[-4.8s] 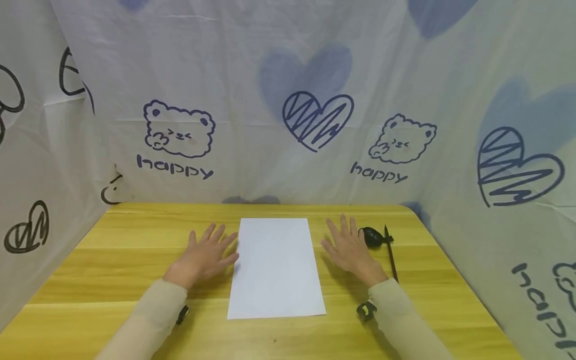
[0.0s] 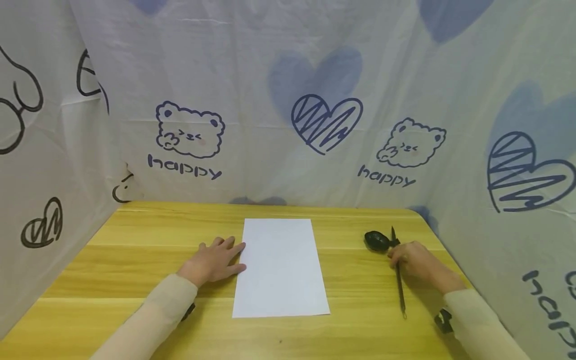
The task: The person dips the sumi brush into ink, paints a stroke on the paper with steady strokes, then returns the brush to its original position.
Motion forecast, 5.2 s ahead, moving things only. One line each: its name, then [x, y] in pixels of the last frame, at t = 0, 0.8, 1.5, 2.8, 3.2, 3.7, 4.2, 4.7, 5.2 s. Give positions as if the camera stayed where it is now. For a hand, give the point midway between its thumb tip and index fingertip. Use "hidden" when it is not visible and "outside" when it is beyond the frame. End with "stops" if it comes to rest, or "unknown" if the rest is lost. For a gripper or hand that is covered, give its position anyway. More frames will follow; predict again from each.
black sumi brush: [398, 269] [399, 249] [402, 209] [392, 200] [398, 199] [399, 201] [400, 201] [399, 204] [401, 207]
right hand: [388, 258] [388, 242] [386, 215] [376, 207] [381, 203] [384, 204] [384, 204] [383, 208] [385, 212]

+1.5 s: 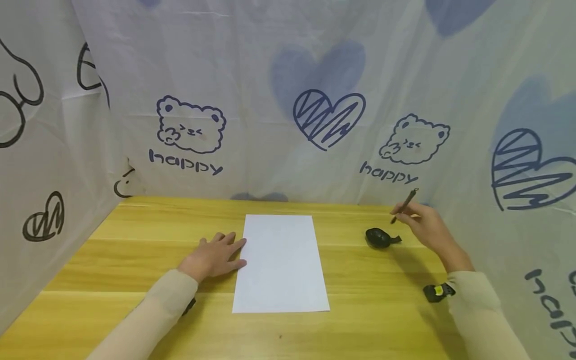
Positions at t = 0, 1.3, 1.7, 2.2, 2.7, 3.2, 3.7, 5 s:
black sumi brush: [404, 206] [394, 198] [400, 197] [401, 198] [402, 199] [401, 202] [403, 204] [416, 203]
right hand: [387, 212] [378, 204] [383, 200] [386, 201] [386, 202] [385, 205] [387, 209] [400, 205]

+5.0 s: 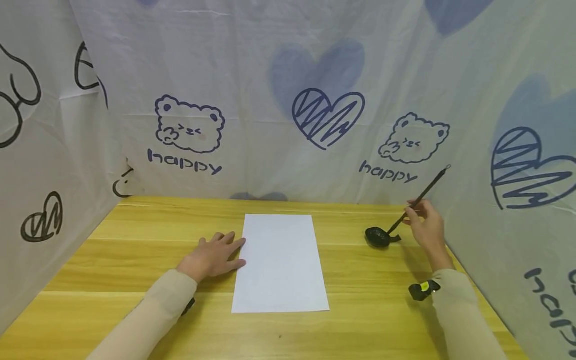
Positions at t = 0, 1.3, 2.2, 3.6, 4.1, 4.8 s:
black sumi brush: [416, 202] [416, 202] [412, 203] [379, 193] [354, 195] [342, 197]
right hand: [399, 204] [400, 205] [396, 205] [365, 195] [343, 197] [330, 200]

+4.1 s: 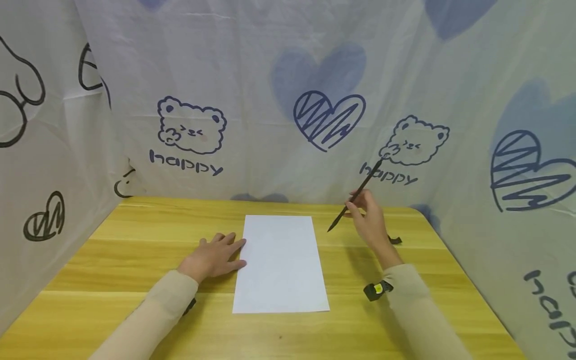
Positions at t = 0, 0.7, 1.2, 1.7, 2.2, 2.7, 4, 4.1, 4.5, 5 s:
black sumi brush: [355, 196] [343, 198] [332, 199] [320, 197] [310, 198] [298, 201] [273, 211] [273, 211] [270, 213] [270, 215]
right hand: [343, 198] [331, 201] [322, 201] [311, 201] [301, 202] [290, 205] [266, 214] [265, 214] [264, 217] [264, 219]

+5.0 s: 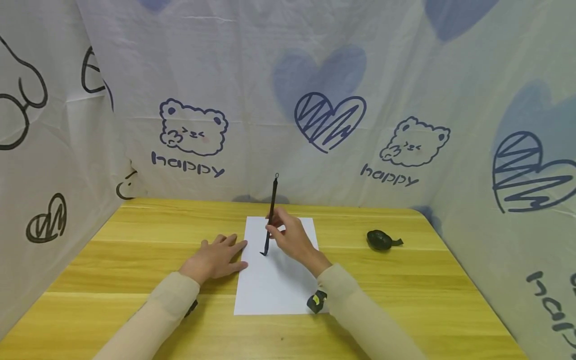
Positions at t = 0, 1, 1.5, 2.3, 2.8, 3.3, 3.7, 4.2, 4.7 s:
black sumi brush: [271, 216] [272, 216] [276, 215] [280, 215] [284, 214] [289, 214] [290, 214] [295, 214] [297, 214]
right hand: [265, 220] [267, 220] [269, 219] [273, 218] [277, 217] [281, 217] [284, 217] [288, 217] [289, 218]

